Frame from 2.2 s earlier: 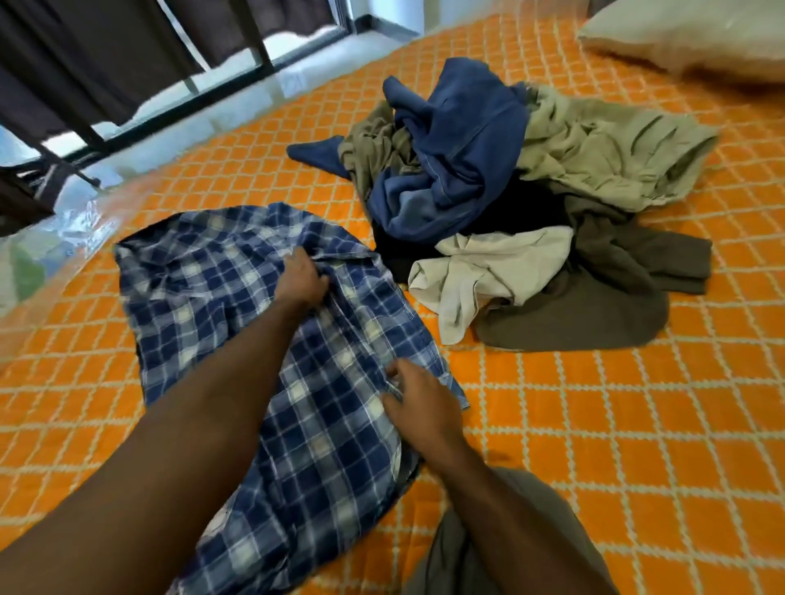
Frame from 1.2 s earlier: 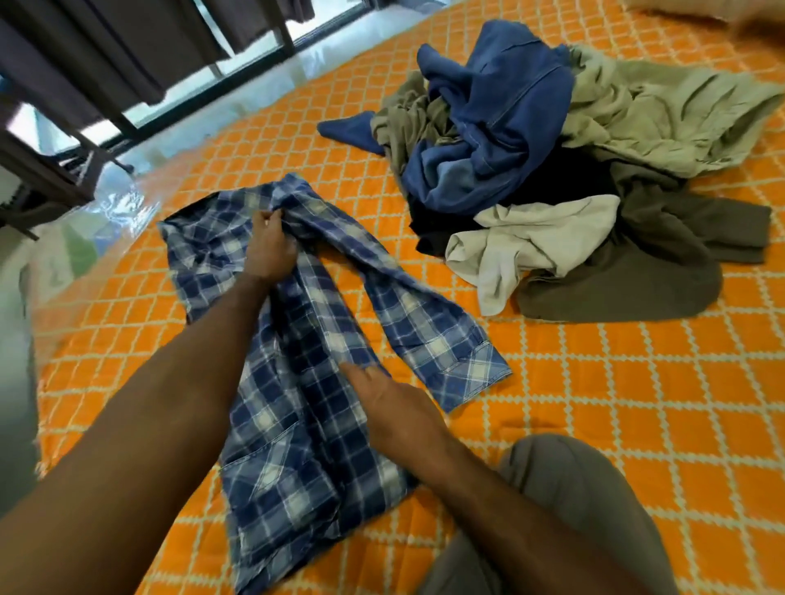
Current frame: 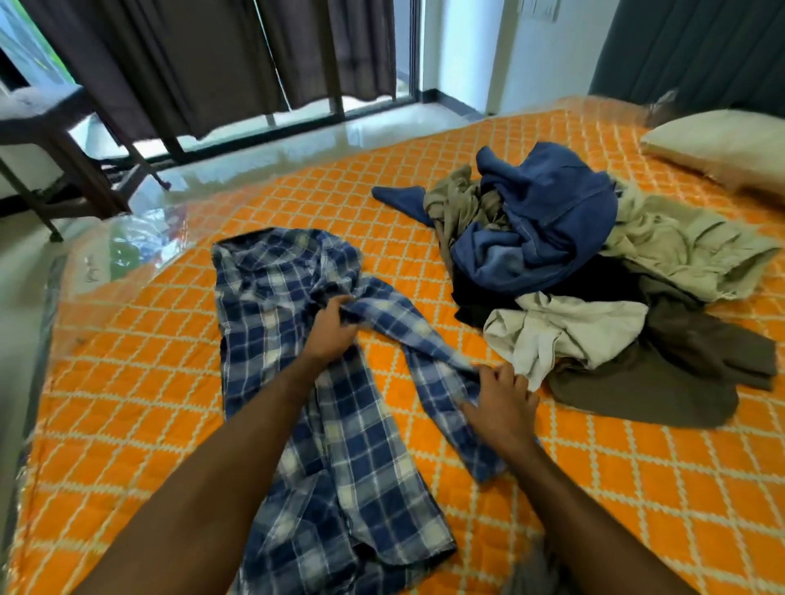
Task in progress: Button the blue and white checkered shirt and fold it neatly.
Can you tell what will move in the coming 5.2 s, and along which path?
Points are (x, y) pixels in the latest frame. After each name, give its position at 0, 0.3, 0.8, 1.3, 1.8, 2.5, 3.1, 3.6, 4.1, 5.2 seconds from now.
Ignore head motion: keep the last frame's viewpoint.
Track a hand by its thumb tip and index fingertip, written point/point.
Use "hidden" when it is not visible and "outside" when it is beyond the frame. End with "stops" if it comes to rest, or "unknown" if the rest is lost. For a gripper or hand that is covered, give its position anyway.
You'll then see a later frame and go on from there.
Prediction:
blue and white checkered shirt: (325, 411) (335, 401) (324, 402) (320, 403) (313, 402) (312, 365) (299, 367) (303, 360) (305, 369) (305, 401)
left hand: (356, 324)/(351, 299) (328, 316)/(314, 289) (301, 311)/(309, 301) (287, 310)/(287, 308) (275, 327)/(286, 317) (270, 316)/(265, 320) (272, 310)/(261, 315) (257, 307)/(255, 315) (261, 327)/(249, 321) (324, 421)/(315, 444)
right hand: (457, 392)/(478, 370) (469, 396)/(473, 373) (468, 412)/(469, 376) (431, 403)/(418, 384) (330, 507)/(315, 487) (315, 258)/(325, 265) (273, 267)/(297, 271) (299, 257)/(311, 269) (305, 275)/(319, 273) (360, 443)/(376, 448)

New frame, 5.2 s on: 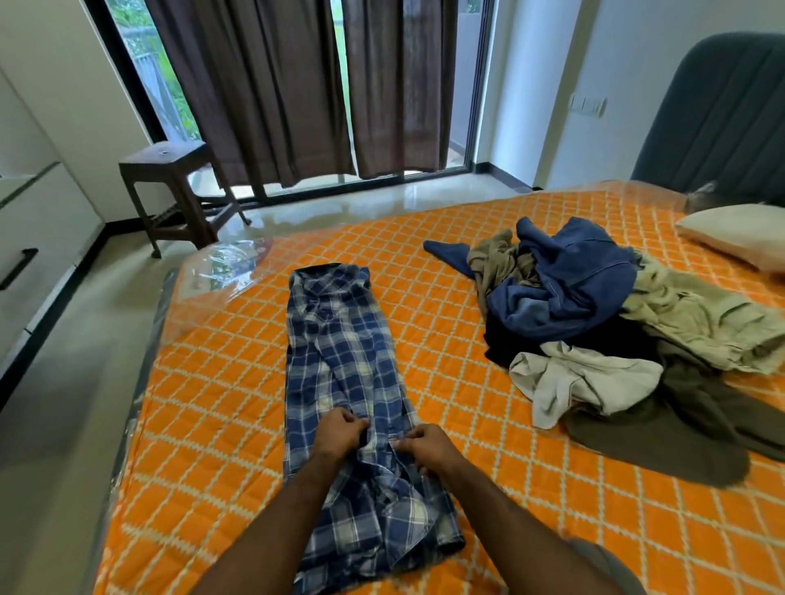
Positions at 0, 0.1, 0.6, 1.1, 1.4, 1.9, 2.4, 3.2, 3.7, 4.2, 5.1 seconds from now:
blue and white checkered shirt: (353, 399) (352, 398) (352, 402) (353, 404) (352, 402) (350, 409) (347, 409) (343, 419) (345, 416) (346, 411) (344, 406)
left hand: (365, 420)/(357, 435) (363, 420)/(354, 436) (348, 420)/(343, 433) (347, 402)/(352, 413) (362, 434)/(353, 412) (368, 447)/(333, 434) (378, 498)/(349, 430) (343, 486)/(353, 461) (348, 546)/(363, 514) (360, 570)/(375, 530) (371, 545)/(360, 480)
right hand: (393, 442)/(406, 448) (393, 444)/(409, 450) (411, 443)/(418, 444) (390, 440)/(403, 446) (400, 450)/(397, 453) (383, 474)/(400, 467) (397, 466)/(408, 469) (375, 488)/(387, 455) (440, 527)/(422, 479) (438, 560)/(395, 514) (384, 551)/(368, 483)

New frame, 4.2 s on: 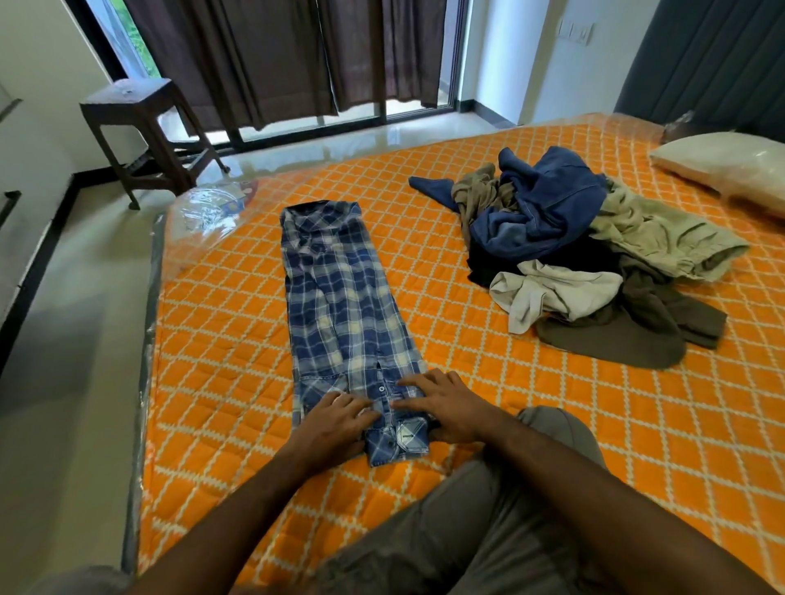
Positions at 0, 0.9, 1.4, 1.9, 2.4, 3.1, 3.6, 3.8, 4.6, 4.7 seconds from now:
blue and white checkered shirt: (346, 321) (345, 317) (346, 317) (344, 310) (341, 302) (349, 376) (348, 345) (350, 345) (343, 340) (344, 340)
left hand: (366, 442)/(377, 414) (374, 423)/(361, 376) (347, 442)/(354, 396) (342, 411)/(357, 375) (343, 398)/(349, 395) (360, 440)/(358, 455) (348, 349)/(338, 367) (347, 346)/(335, 356) (359, 447)/(352, 383) (351, 449)/(350, 383)
right hand: (430, 432)/(393, 400) (385, 428)/(369, 378) (391, 422)/(370, 385) (385, 416)/(365, 376) (385, 399)/(368, 382) (390, 445)/(389, 449) (371, 356)/(377, 356) (366, 355)/(370, 357) (367, 442)/(366, 376) (369, 443)/(363, 377)

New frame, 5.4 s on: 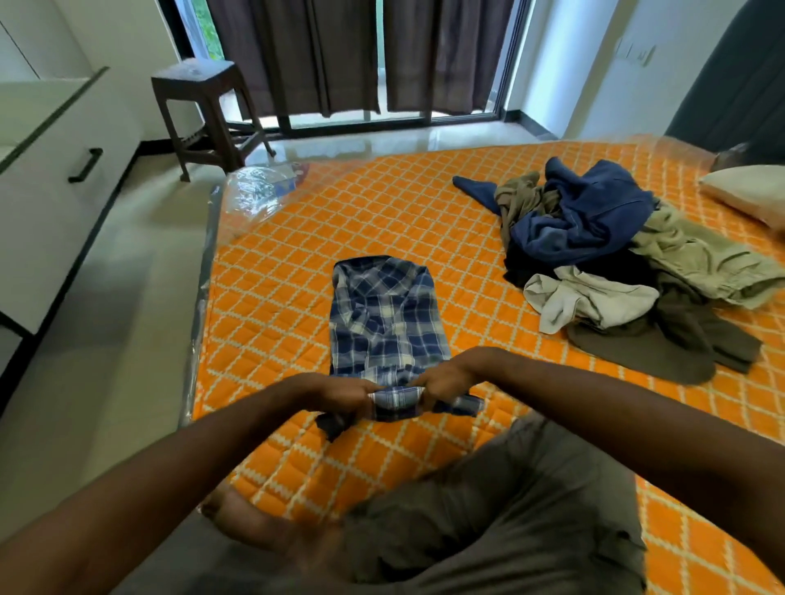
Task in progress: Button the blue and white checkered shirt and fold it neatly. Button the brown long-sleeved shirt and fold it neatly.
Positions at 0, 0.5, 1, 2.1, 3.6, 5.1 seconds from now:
blue and white checkered shirt: (388, 341) (388, 343) (381, 311) (341, 275) (355, 347) (730, 404)
left hand: (366, 411)/(393, 399) (355, 333)/(350, 335) (346, 288)/(342, 286) (362, 250)/(354, 242) (325, 325)/(317, 335) (635, 434)/(616, 411)
right hand: (422, 406)/(409, 397) (412, 334)/(415, 338) (403, 288)/(397, 281) (356, 269)/(346, 260) (387, 329)/(403, 320) (655, 400)/(670, 367)

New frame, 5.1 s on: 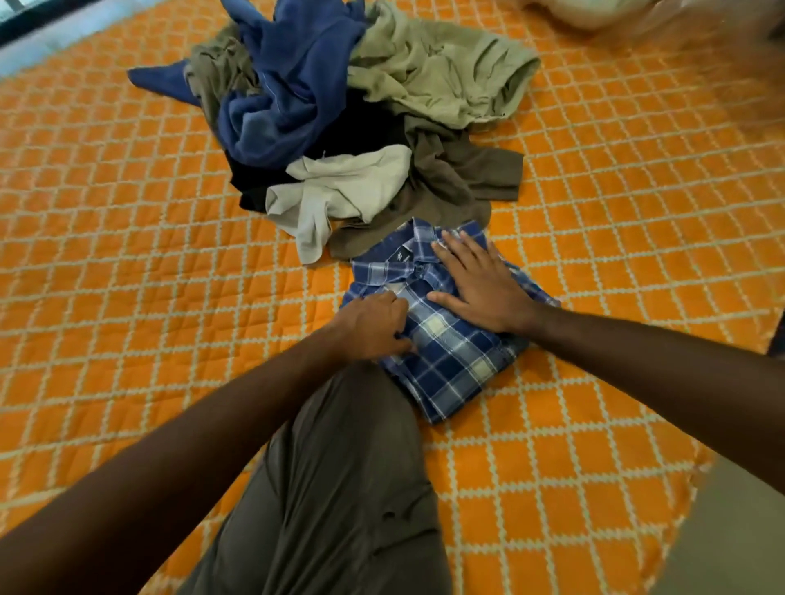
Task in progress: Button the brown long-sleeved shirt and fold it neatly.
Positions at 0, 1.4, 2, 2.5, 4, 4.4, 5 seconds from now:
blue and white checkered shirt: (442, 325) (370, 266) stops
brown long-sleeved shirt: (442, 184) (442, 184) (442, 184) (418, 216) outside outside hidden
blue jeans: (285, 80) (169, 66) (46, 23) outside stops
left hand: (419, 347)/(397, 328) (183, 105)/(172, 107) (72, 38)/(25, 39) (314, 231)/(324, 188) outside unknown
right hand: (430, 295)/(438, 243) (248, 195)/(229, 193) (355, 158)/(370, 115) (383, 182)/(451, 143) unknown

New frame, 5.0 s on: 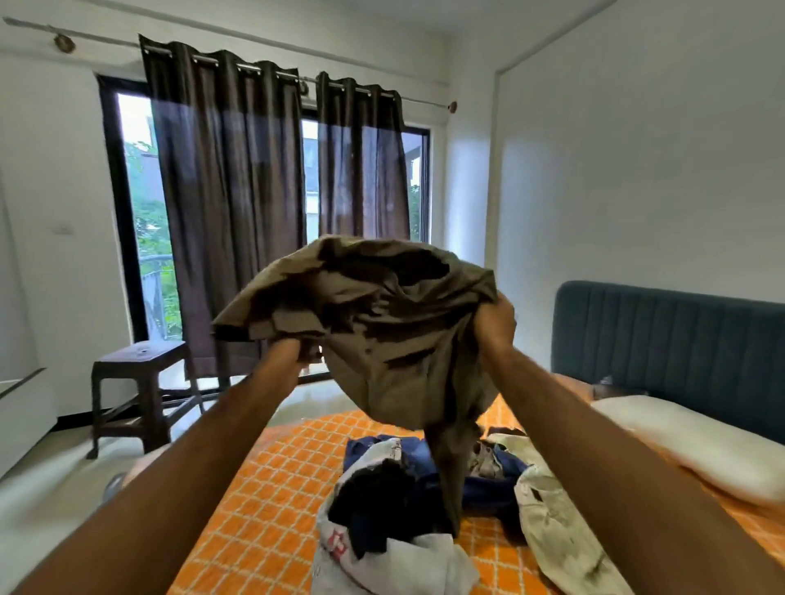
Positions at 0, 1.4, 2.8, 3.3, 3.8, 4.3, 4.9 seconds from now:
brown long-sleeved shirt: (386, 325) outside (223, 587) (213, 591) outside outside outside
off-white garment: (386, 558) (386, 558) (449, 552) (442, 516) (448, 551) stops
black garment: (380, 503) (380, 503) (449, 471) (430, 463) (419, 471) stops
left hand: (311, 328)/(319, 327) outside outside/(278, 566) outside/(279, 568) outside/(289, 575) (194, 476)/(198, 475) (133, 580)/(108, 574)
right hand: (482, 295)/(468, 298) outside/(349, 584) (444, 514)/(433, 498) (395, 533)/(391, 515) (303, 567)/(292, 562) (349, 498)/(346, 482) (281, 560)/(307, 538)

